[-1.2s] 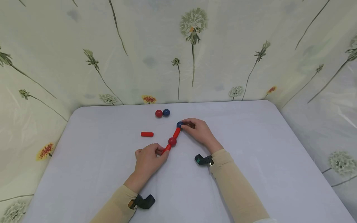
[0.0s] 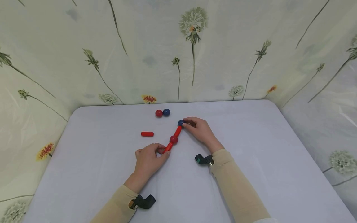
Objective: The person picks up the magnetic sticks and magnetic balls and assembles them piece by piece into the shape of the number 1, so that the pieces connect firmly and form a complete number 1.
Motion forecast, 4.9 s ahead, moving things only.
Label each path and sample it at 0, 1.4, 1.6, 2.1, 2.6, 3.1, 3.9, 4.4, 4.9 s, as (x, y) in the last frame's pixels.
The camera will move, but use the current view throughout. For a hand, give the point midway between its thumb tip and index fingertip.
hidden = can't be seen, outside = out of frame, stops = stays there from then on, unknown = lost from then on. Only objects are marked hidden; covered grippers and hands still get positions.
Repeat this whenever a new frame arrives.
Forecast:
left hand: (175, 149) (174, 148) (173, 147) (165, 137) (162, 124) (166, 118) (166, 114) stops

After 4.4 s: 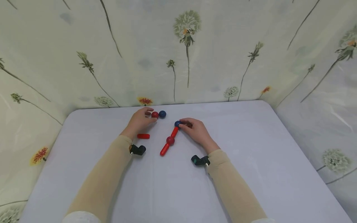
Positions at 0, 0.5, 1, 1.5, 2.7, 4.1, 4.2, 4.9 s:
red magnetic ball: (155, 115) (155, 115) (154, 115) (150, 113) (146, 136) (151, 154) (152, 155) (155, 157)
left hand: (163, 115) (163, 115) (163, 116) (159, 114) (155, 136) (161, 153) (162, 154) (165, 156)

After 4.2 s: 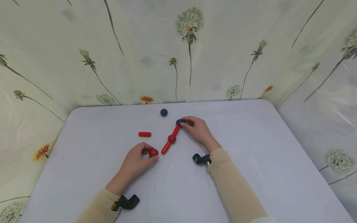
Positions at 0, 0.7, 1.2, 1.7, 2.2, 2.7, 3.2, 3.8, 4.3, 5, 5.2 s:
red magnetic ball: (153, 153) (156, 155) (157, 156) stops
right hand: (188, 121) (188, 121) (188, 121) (188, 121) (188, 121) (188, 121) (188, 121) (189, 120) (190, 120) (182, 132) (181, 134)

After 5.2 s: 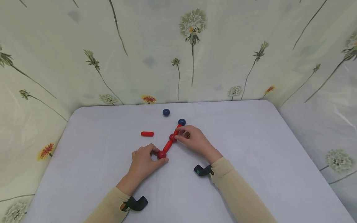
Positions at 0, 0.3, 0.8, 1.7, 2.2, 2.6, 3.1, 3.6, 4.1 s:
red magnetic ball: (162, 155) (162, 155) (162, 155) (162, 154) (162, 153) (164, 153) (166, 152) stops

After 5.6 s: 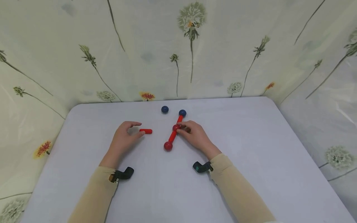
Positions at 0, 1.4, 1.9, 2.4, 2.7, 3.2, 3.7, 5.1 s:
red magnetic stick: (146, 131) (146, 132) (146, 132) (144, 132) (144, 133) (145, 140) (147, 144) (156, 152)
left hand: (151, 128) (152, 131) (152, 131) (151, 132) (152, 134) (153, 140) (154, 145) (163, 152)

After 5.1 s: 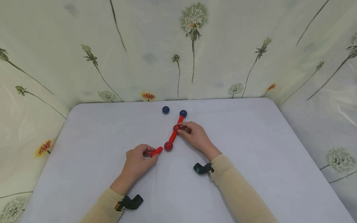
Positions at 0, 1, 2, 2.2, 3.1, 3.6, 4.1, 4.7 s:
red magnetic stick: (157, 152) (161, 154) (164, 156) stops
left hand: (164, 152) (168, 155) (171, 158) (172, 158) (173, 157) (173, 157) (171, 155) (162, 137)

